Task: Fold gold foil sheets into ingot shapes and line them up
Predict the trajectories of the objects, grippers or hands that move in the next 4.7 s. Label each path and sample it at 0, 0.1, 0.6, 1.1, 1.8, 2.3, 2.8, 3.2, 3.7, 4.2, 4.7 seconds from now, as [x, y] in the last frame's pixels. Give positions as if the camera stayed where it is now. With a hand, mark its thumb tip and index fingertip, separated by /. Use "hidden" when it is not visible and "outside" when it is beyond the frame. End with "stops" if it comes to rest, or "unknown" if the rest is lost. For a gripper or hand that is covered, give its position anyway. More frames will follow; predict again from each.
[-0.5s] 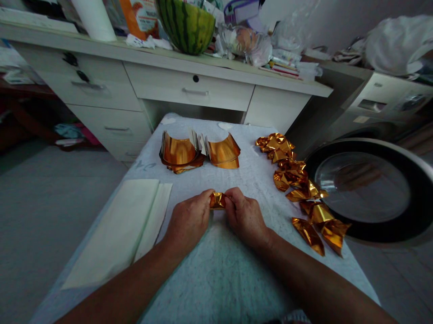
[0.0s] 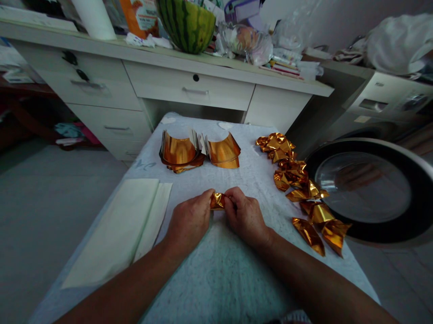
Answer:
folded gold foil ingot: [217, 201] [218, 201] [218, 200] [219, 198] [239, 175] [310, 149] [310, 169] stops
left hand: [208, 202]/[214, 193] [209, 202]/[215, 193] [209, 202]/[215, 192] [209, 197]/[216, 191] [209, 192]/[212, 186] [215, 197]/[215, 188] [215, 199]/[215, 188] [215, 200]/[217, 190] [214, 203]/[218, 194] stops
right hand: [227, 198]/[224, 199] [227, 197]/[225, 199] [227, 198]/[224, 198] [229, 200]/[227, 193] [253, 182]/[250, 181] [286, 163]/[297, 157] [278, 166]/[299, 154] [249, 178]/[246, 172] [241, 155]/[240, 150] [238, 147]/[237, 149] [244, 141]/[242, 144]

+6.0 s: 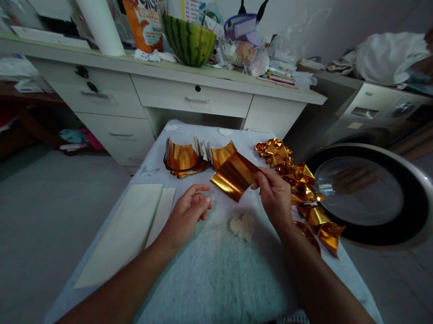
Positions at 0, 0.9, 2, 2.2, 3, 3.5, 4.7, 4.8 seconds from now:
gold foil sheet: [235, 176] [219, 204] [216, 206] [219, 205] stops
left hand: [211, 196]/[211, 191] [202, 187]/[200, 181] [212, 207]/[210, 195] [207, 204]/[208, 196] [205, 204]/[209, 193] [210, 202]/[212, 186] [210, 197]/[209, 201] [210, 197]/[209, 200]
right hand: [258, 174]/[251, 170] [240, 210]/[228, 204] [229, 203]/[229, 205] [230, 202]/[233, 195] [233, 202]/[232, 193] [231, 200]/[230, 191] [232, 193]/[234, 202] [232, 194]/[234, 201]

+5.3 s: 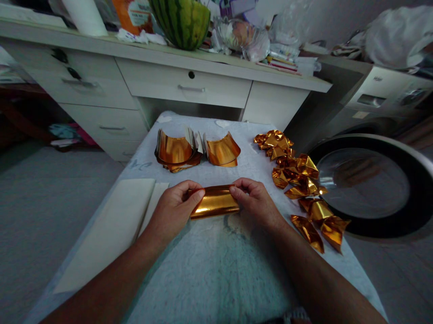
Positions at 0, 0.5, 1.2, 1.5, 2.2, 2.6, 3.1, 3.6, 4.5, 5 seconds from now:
left hand: [205, 191]/[205, 195] [205, 191]/[204, 196] [205, 191]/[203, 197] [205, 191]/[203, 197] [205, 192]/[203, 198] [205, 192]/[204, 197] [206, 195]/[205, 197] [204, 195]/[204, 197] [202, 199]/[202, 203] [201, 199]/[201, 199]

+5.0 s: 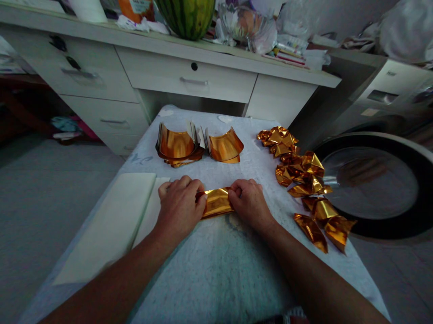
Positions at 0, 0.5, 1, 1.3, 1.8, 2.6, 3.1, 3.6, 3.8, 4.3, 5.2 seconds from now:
left hand: [202, 195]/[202, 195] [206, 194]/[207, 193] [223, 213]/[225, 208] [224, 221]/[226, 205] [234, 244]/[229, 208] [233, 243]/[232, 211] [229, 247]/[233, 215] [215, 248]/[215, 224] [213, 247]/[212, 225] [207, 242]/[209, 229] [203, 230]/[199, 239]
right hand: [232, 191]/[230, 196] [232, 192]/[230, 196] [232, 191]/[231, 197] [232, 192]/[232, 196] [237, 188]/[233, 182] [235, 197]/[226, 194] [233, 205]/[226, 195] [233, 206]/[225, 195] [229, 209]/[224, 194] [215, 214]/[222, 194] [243, 211]/[225, 188]

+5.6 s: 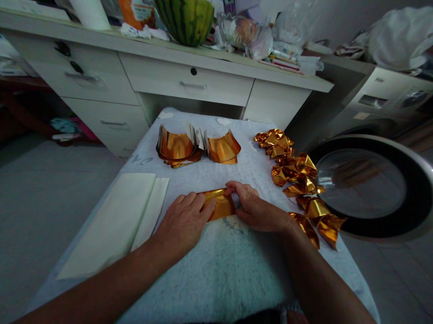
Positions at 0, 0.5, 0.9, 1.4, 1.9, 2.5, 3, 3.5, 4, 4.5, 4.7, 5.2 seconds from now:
left hand: [205, 207]/[212, 204] [206, 210]/[215, 205] [209, 211]/[215, 213] [211, 211]/[212, 218] [208, 217]/[207, 220] [207, 209]/[207, 216] [205, 207]/[205, 215] [204, 206]/[203, 212] [204, 206]/[203, 211] [203, 205]/[202, 209] stops
right hand: [241, 211]/[224, 188] [233, 218]/[226, 206] [229, 215]/[226, 212] [231, 213]/[229, 211] [230, 207]/[230, 210] [231, 203]/[233, 207] stops

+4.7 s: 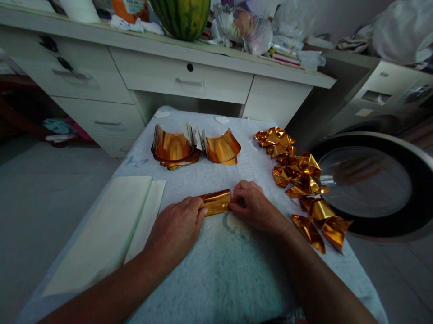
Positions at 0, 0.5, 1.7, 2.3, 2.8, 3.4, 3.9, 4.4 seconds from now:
left hand: [202, 209]/[200, 214] [202, 208]/[200, 211] [203, 209]/[205, 209] [209, 216]/[219, 212] [205, 213]/[217, 207] [211, 212]/[212, 215] [206, 208]/[205, 215] [205, 207]/[201, 213]

